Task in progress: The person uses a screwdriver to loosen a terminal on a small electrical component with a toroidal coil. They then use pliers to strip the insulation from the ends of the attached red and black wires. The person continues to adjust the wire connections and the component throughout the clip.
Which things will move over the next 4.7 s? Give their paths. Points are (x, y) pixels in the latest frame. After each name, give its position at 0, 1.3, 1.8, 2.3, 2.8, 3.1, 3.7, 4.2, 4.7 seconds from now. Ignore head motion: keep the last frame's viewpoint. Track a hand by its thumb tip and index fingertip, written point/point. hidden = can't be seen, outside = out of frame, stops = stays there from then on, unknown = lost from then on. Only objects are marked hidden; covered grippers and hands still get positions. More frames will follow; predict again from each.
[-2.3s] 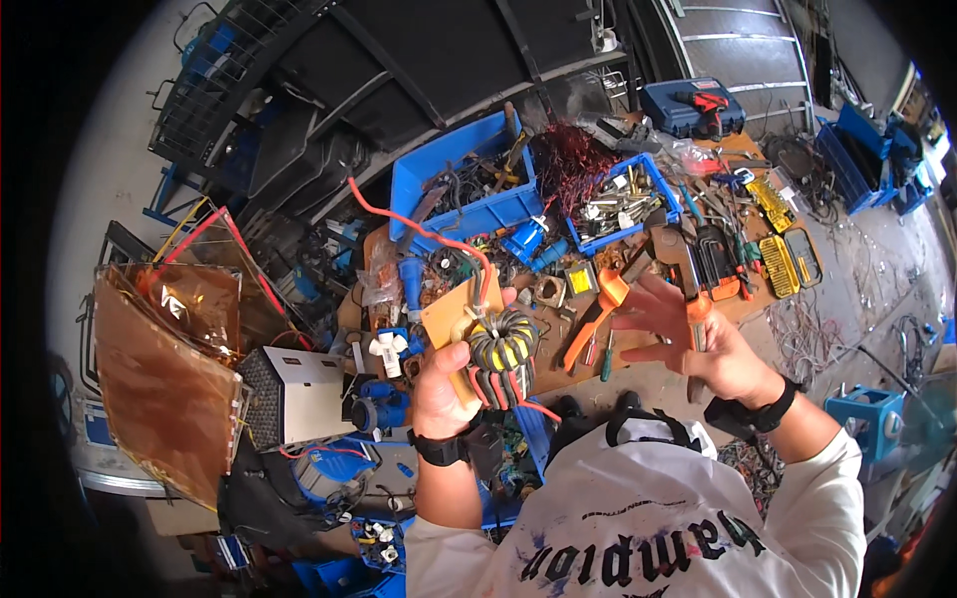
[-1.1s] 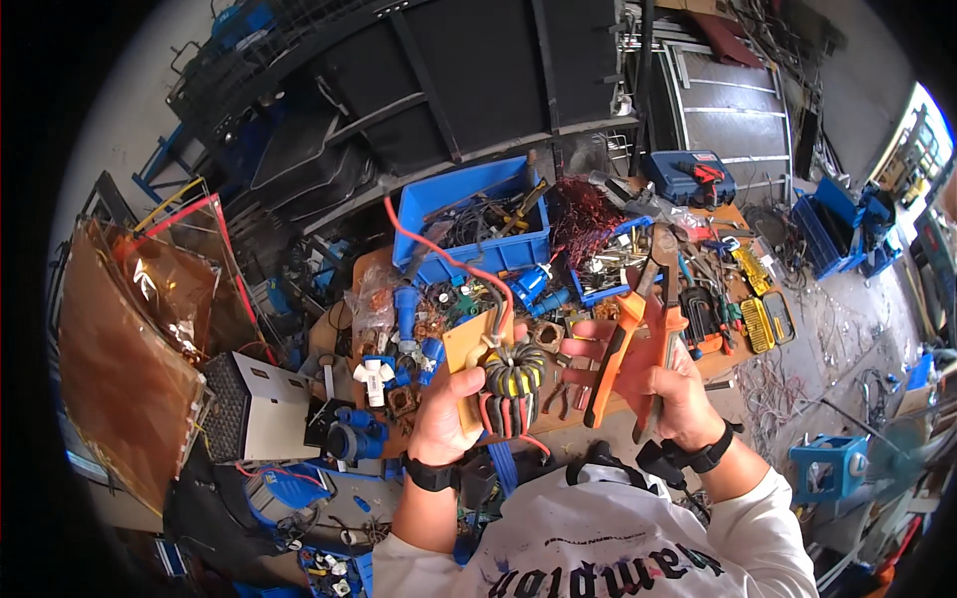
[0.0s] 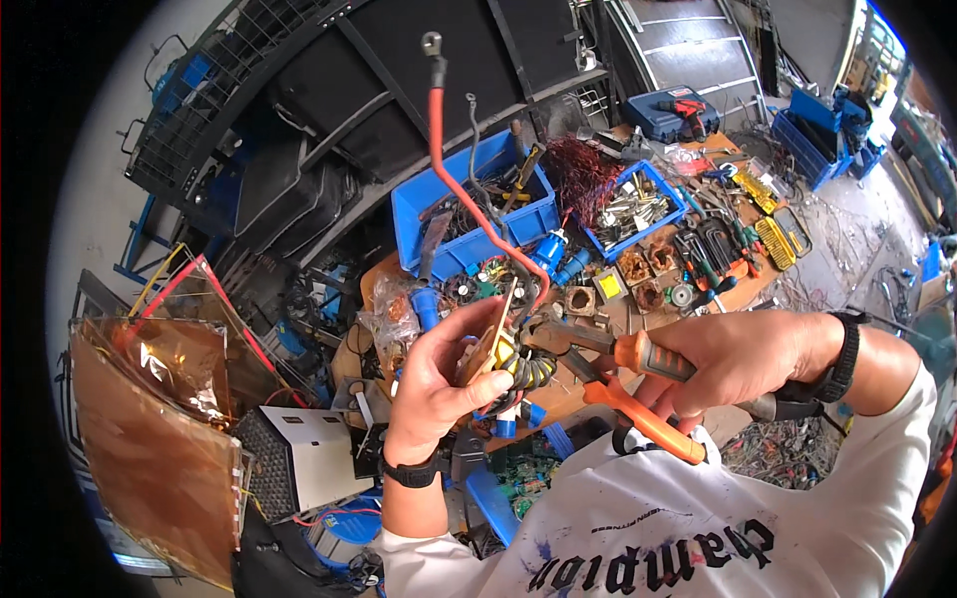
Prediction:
toroidal coil on yellow board with red and black wires: (513, 356) (524, 361) (527, 365) (532, 367) (530, 361) stops
large orange-handled cutting pliers: (616, 371) (634, 377) (627, 383) (629, 385) (627, 377) (628, 372) (626, 359) (617, 352) (618, 350)
left hand: (511, 380)/(498, 300) (532, 384)/(503, 298) (536, 384)/(511, 304) (543, 384)/(512, 308) (543, 376)/(512, 304) (541, 373)/(510, 302) (533, 369)/(506, 298) (530, 367)/(511, 300) (504, 351)/(509, 297)
right hand: (659, 420)/(618, 395) (682, 429)/(669, 427) (667, 427)/(629, 392) (665, 424)/(652, 403) (666, 416)/(641, 396) (665, 412)/(637, 397) (641, 421)/(638, 396) (637, 394)/(627, 355) (659, 360)/(629, 316)

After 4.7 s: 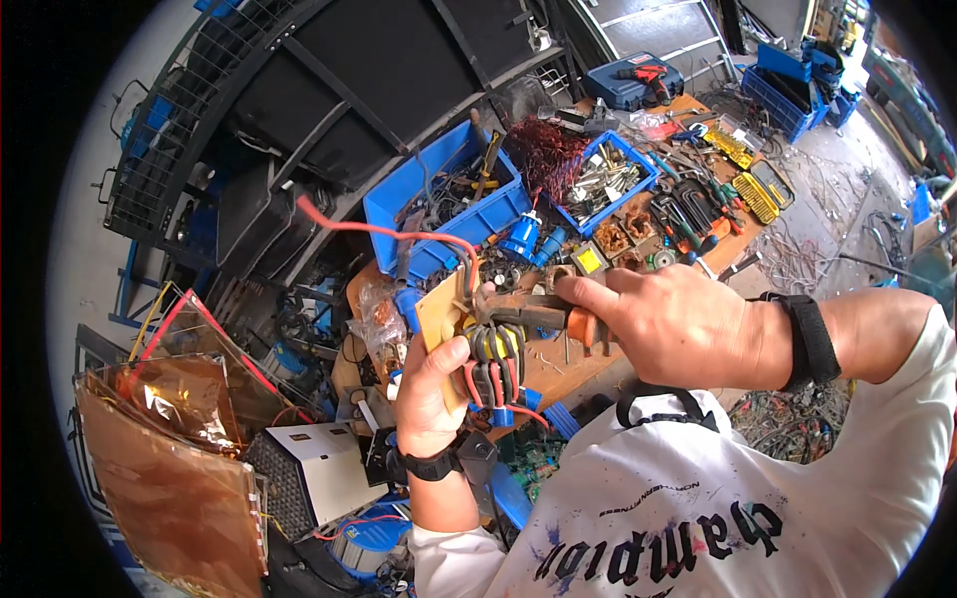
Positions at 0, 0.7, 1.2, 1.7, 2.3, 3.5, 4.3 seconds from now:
toroidal coil on yellow board with red and black wires: (484, 342) (491, 347) (495, 352) (488, 354) (451, 351) (492, 359) (470, 357)
large orange-handled cutting pliers: (577, 324) (602, 296) (619, 284) (599, 297) (627, 256) hidden (669, 281)
left hand: (457, 339)/(466, 285) (456, 353)/(481, 288) (465, 364)/(480, 295) (460, 364)/(477, 298) (392, 337)/(479, 300) (457, 381)/(493, 291) (448, 375)/(454, 308)
right hand: (623, 330)/(583, 287) (627, 345)/(605, 312) (618, 328)/(634, 317) (615, 347)/(583, 298) (658, 337)/(608, 229) unknown

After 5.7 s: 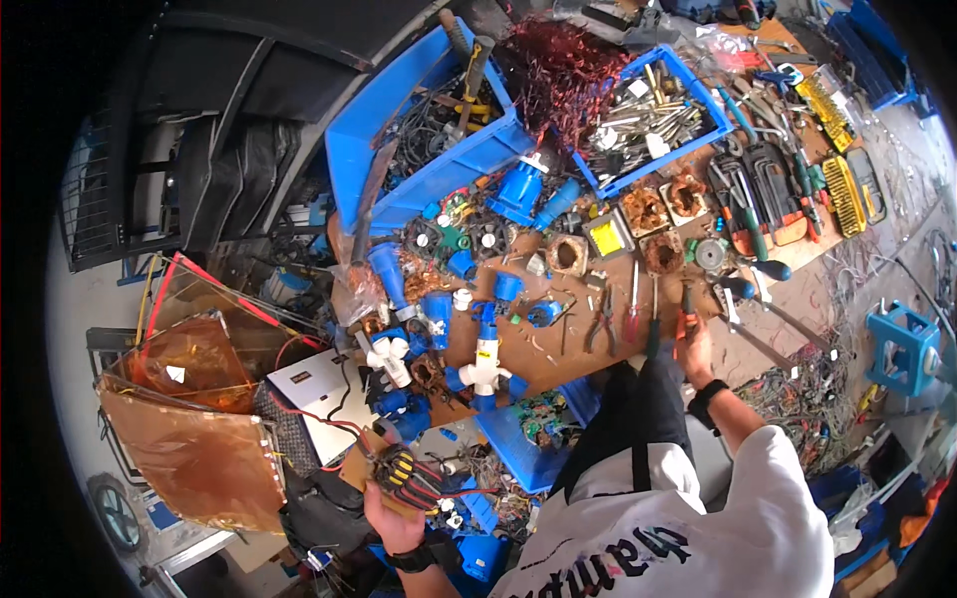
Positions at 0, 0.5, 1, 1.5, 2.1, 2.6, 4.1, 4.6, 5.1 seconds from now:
toroidal coil on yellow board with red and black wires: (395, 471) (402, 473) (387, 510) outside outside outside outside outside (382, 595)
large orange-handled cutting pliers: (686, 320) (660, 334) (654, 521) outside outside outside outside outside outside
left hand: (363, 481)/(379, 441) (366, 486)/(373, 433) (335, 524)/(378, 441) outside/(343, 532) outside/(327, 561) outside/(332, 562) outside/(341, 569) outside/(340, 557) outside/(341, 545)
right hand: (684, 332)/(687, 313) (660, 381)/(657, 324) (652, 595)/(668, 447) outside outside outside outside outside outside

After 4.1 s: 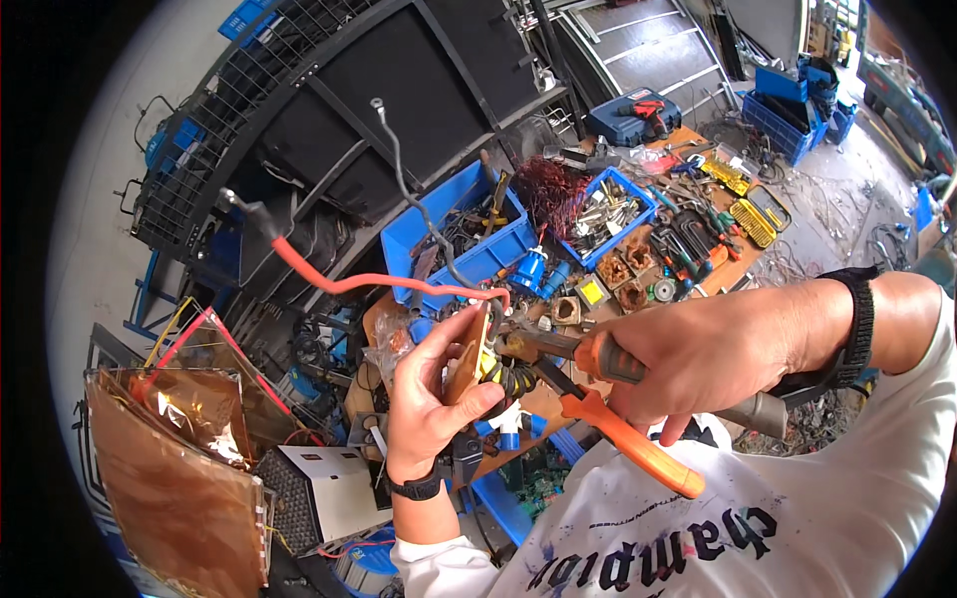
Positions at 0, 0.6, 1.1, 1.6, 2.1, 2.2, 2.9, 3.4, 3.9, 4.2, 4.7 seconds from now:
toroidal coil on yellow board with red and black wires: (496, 368) (491, 362) (490, 355) (485, 350) (484, 347) (484, 348) (489, 348) (485, 348) (483, 354) stops
large orange-handled cutting pliers: (589, 375) (577, 366) (573, 355) (569, 346) (566, 334) (567, 334) (576, 323) (592, 319) (616, 291) (624, 278) (611, 270)
left hand: (504, 392)/(473, 309) (502, 378)/(474, 302) (506, 372)/(475, 299) (499, 364)/(472, 299) (492, 357)/(470, 296) (492, 357)/(470, 297) (446, 340)/(481, 295) (428, 335)/(491, 301) (416, 335)/(494, 301) (417, 339)/(493, 307) (420, 343)/(497, 313)
right hand: (615, 411)/(607, 411) (610, 406)/(596, 395) (599, 388)/(619, 395) (602, 387)/(587, 364) (592, 377)/(580, 358) (594, 375)/(581, 356) (612, 331)/(581, 310) (615, 361)/(593, 339) (600, 309)/(614, 310) (613, 297)/(624, 304) (610, 315)/(595, 285)

